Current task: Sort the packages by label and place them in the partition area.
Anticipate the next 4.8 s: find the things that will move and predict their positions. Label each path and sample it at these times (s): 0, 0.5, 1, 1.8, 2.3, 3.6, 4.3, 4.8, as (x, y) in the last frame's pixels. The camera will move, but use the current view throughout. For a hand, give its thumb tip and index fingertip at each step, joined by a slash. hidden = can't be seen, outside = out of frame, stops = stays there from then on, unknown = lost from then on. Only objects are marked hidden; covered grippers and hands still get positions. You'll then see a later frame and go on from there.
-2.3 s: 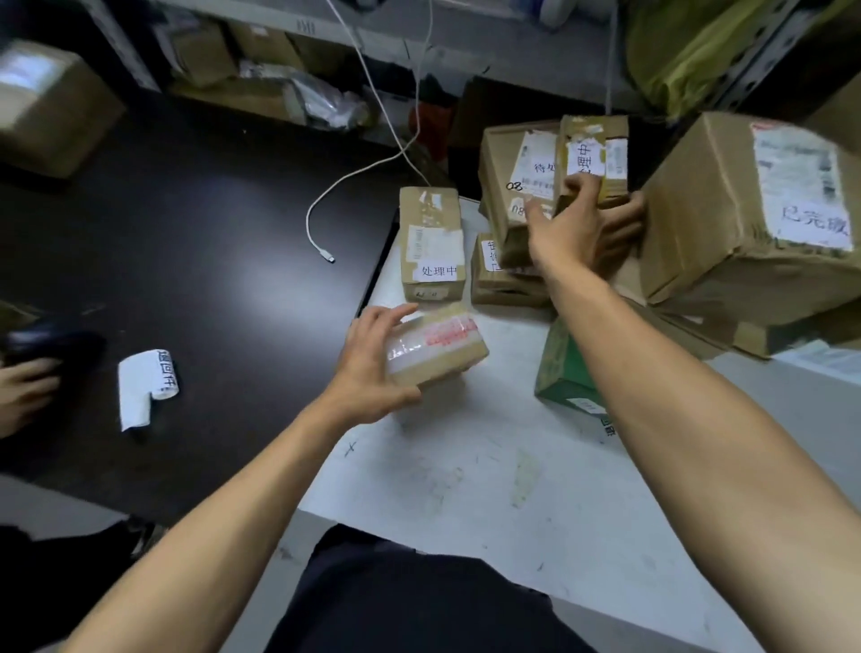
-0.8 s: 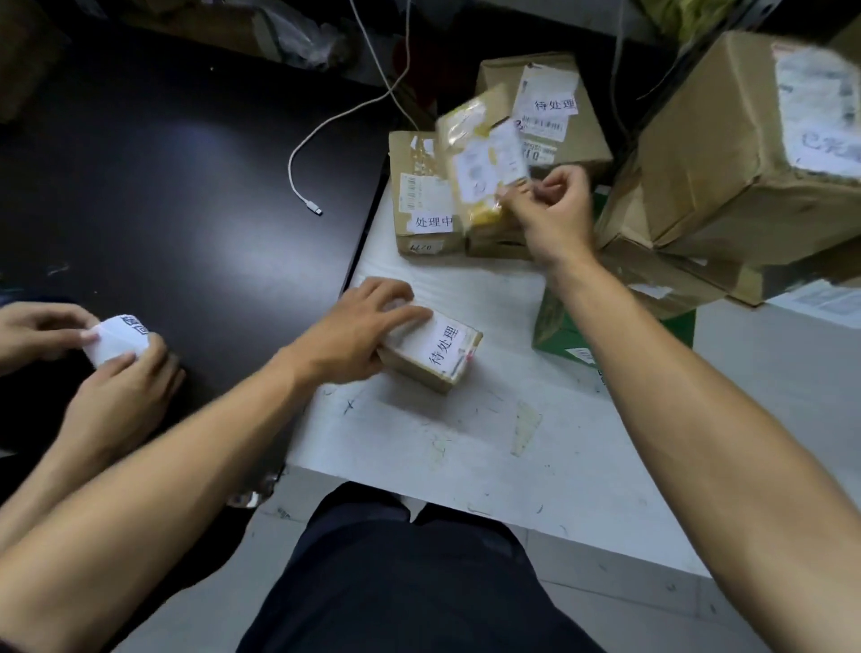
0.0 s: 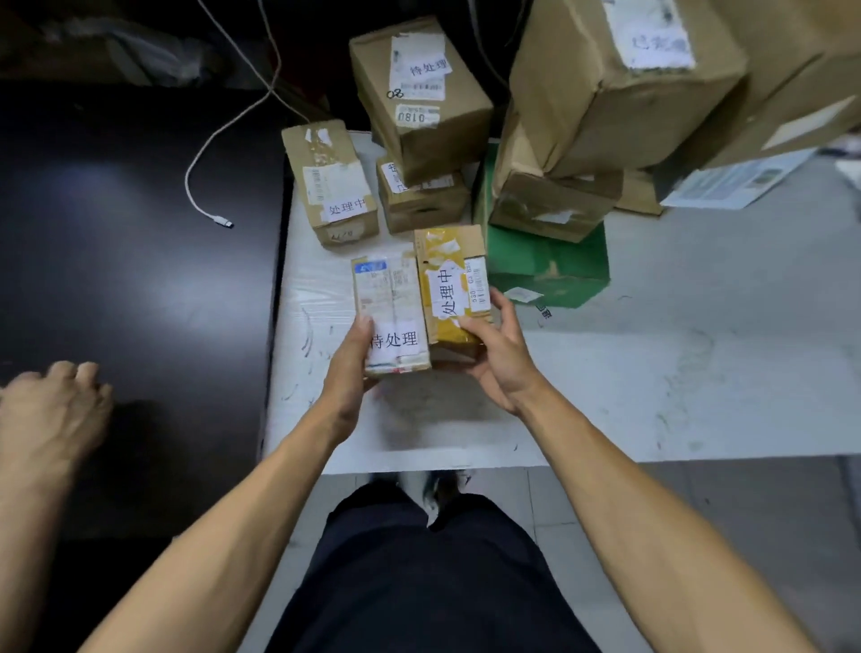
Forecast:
small white-topped box labeled 待处理: (390, 311) (725, 428) outside outside outside outside outside outside
yellow-taped box labeled 处理中: (453, 285) (803, 425) outside outside outside outside outside outside
left hand: (366, 316)/(393, 317) (655, 413)/(615, 356) outside outside outside outside outside outside
right hand: (455, 325)/(473, 294) (737, 446)/(756, 408) outside outside outside outside outside outside

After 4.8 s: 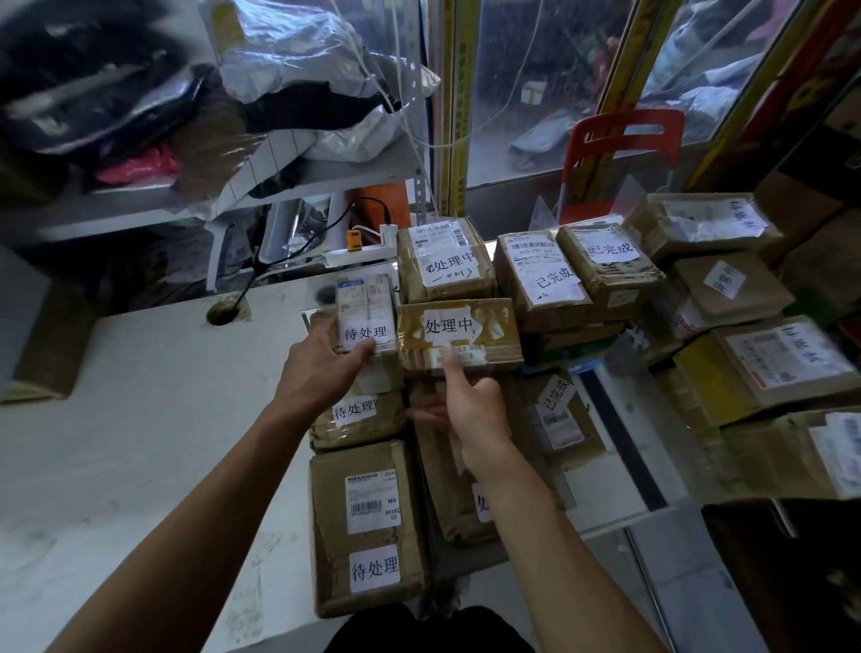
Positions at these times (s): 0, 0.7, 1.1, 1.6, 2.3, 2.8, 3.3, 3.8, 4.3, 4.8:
left hand: (373, 338)/(350, 315) (98, 466)/(111, 459) outside outside outside outside outside outside outside outside
right hand: (445, 350)/(436, 369) (131, 485)/(151, 481) outside outside outside outside outside outside outside outside

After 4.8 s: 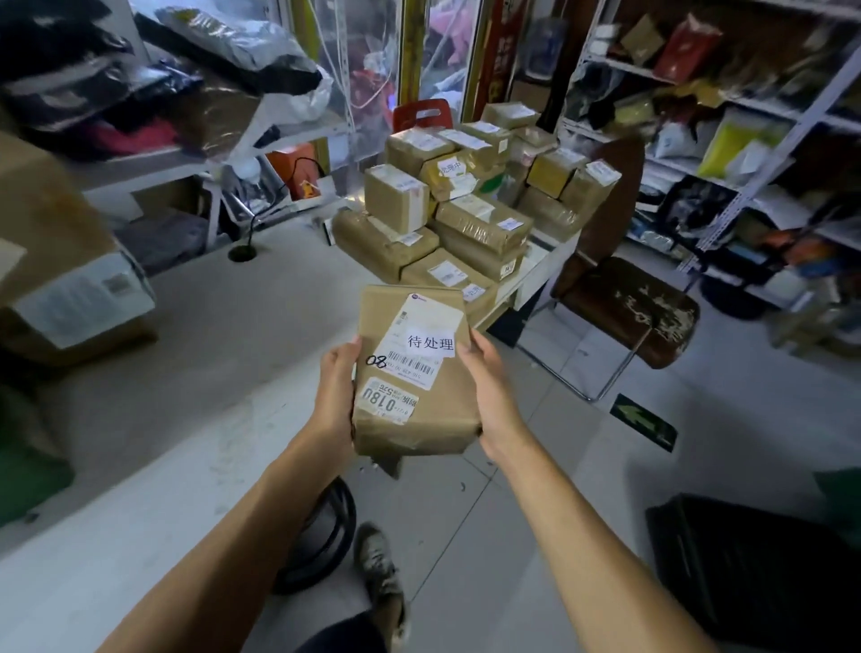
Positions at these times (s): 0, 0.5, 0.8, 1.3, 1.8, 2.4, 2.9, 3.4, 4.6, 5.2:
cardboard box marked 08, labeled 待处理: (414, 369) (439, 260) (444, 243) (452, 263) (460, 261) stops
long cardboard box labeled 处理中: outside outside outside outside outside outside outside outside outside (39, 568)
small cardboard box labeled 已完成: outside outside outside outside outside outside outside outside outside (212, 542)
left hand: (359, 337)/(369, 356) (402, 225)/(407, 258) (405, 236)/(410, 255) (430, 259)/(428, 269) (433, 254)/(434, 265) outside/(96, 649) outside outside outside (105, 641)/outside
right hand: (452, 337)/(460, 324) (457, 227)/(456, 222) (460, 206)/(454, 203) (464, 246)/(463, 223) (465, 242)/(460, 227) (253, 462)/(232, 453) outside outside outside outside/(228, 510)

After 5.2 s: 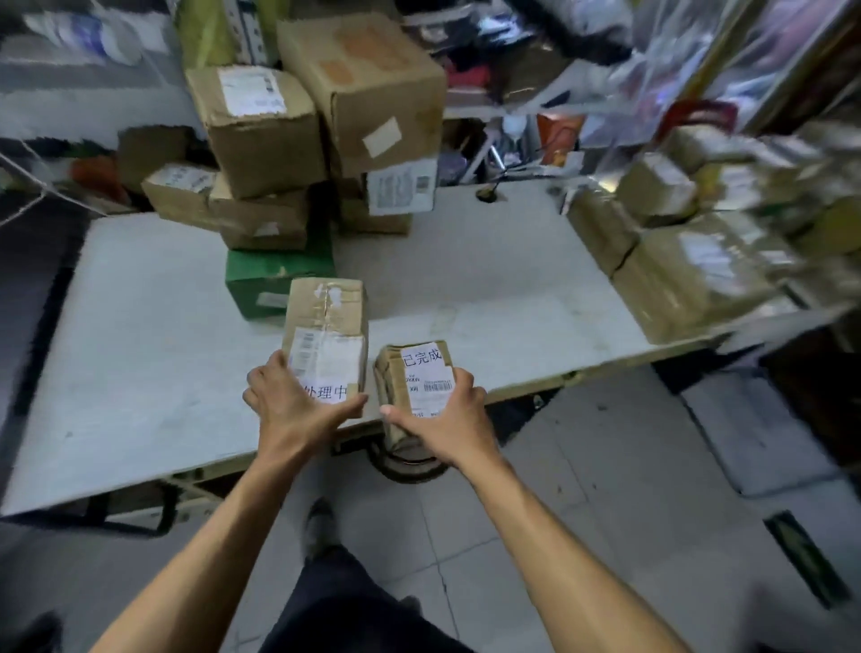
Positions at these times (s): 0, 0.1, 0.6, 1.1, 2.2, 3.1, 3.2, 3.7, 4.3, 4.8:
long cardboard box labeled 处理中: (326, 343) (398, 332) (683, 282) (822, 222) outside (833, 179) (829, 179) (847, 176) (844, 177) (827, 188)
small cardboard box labeled 已完成: (417, 388) (479, 385) (729, 348) (845, 294) outside (825, 245) (812, 244) (785, 234) (790, 234) (781, 234)
left hand: (366, 400)/(294, 359) (436, 394)/(370, 343) (727, 348)/(648, 285) outside/(765, 218) outside outside/(782, 189) outside/(781, 190) outside/(799, 186) outside/(789, 191) (848, 222)/(781, 205)
right hand: (381, 411)/(448, 369) (447, 404)/(510, 370) (733, 360)/(788, 349) outside outside outside outside/(854, 234) (810, 236)/(828, 215) (805, 240)/(819, 219) (796, 248)/(813, 222)

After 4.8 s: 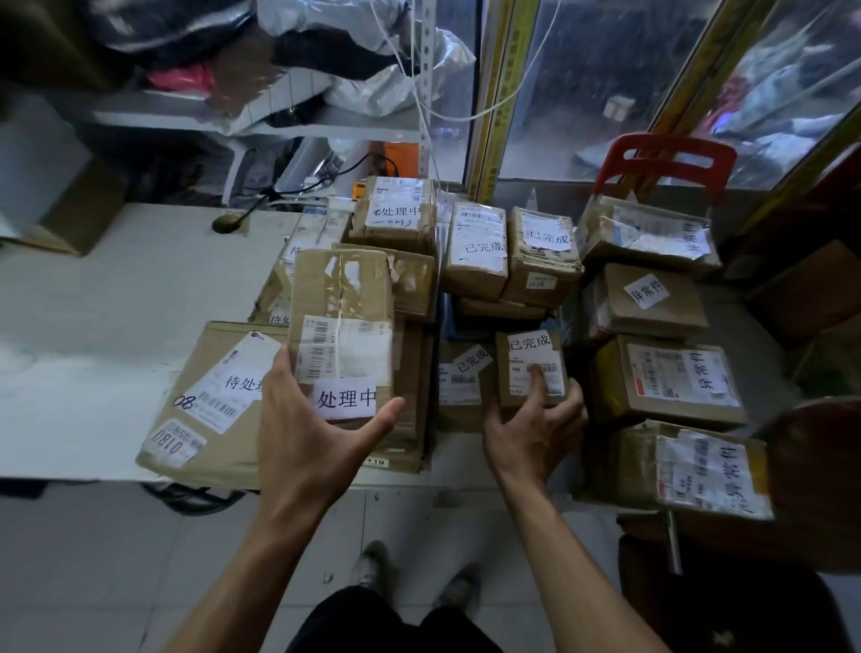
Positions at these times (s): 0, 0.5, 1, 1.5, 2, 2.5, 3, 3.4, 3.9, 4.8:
long cardboard box labeled 处理中: (343, 337) (358, 353) (363, 385) (372, 386) (370, 368) stops
small cardboard box labeled 已完成: (531, 368) (528, 385) (530, 389) stops
left hand: (400, 403)/(293, 343) (415, 424)/(303, 359) (415, 463)/(303, 389) (427, 458)/(310, 384) (417, 423)/(310, 356) outside outside outside outside outside
right hand: (488, 403)/(535, 367) (493, 410)/(534, 384) (478, 383)/(500, 362) (399, 362)/(413, 332) (408, 340)/(427, 304) outside outside outside outside outside

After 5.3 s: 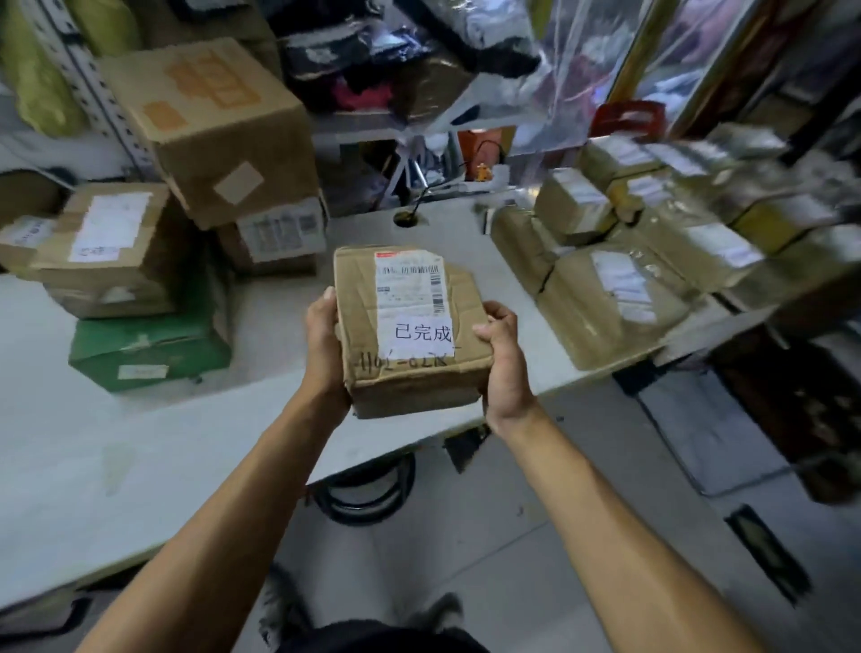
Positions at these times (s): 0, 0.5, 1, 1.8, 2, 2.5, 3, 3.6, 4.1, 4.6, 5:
large worn cardboard box labeled 已完成: (410, 330) (762, 340) outside (757, 219) (725, 231) (720, 235) (750, 240) (772, 291) (782, 309) (784, 325) (744, 301)
left hand: (335, 287)/(384, 298) (738, 263)/(705, 285) outside/(837, 262) (752, 195)/(756, 208) (758, 206)/(706, 206) (751, 219)/(710, 208) (770, 235)/(754, 217) (783, 287)/(740, 270) (798, 294)/(765, 276) (802, 300)/(783, 275) (783, 297)/(759, 267)
right hand: (468, 323)/(470, 311) outside/(857, 341) outside (821, 203)/(804, 195) (761, 231)/(745, 212) (754, 230)/(740, 215) (787, 228)/(772, 215) (810, 281)/(798, 266) (803, 296)/(791, 292) (804, 320)/(797, 317) (766, 294)/(758, 296)

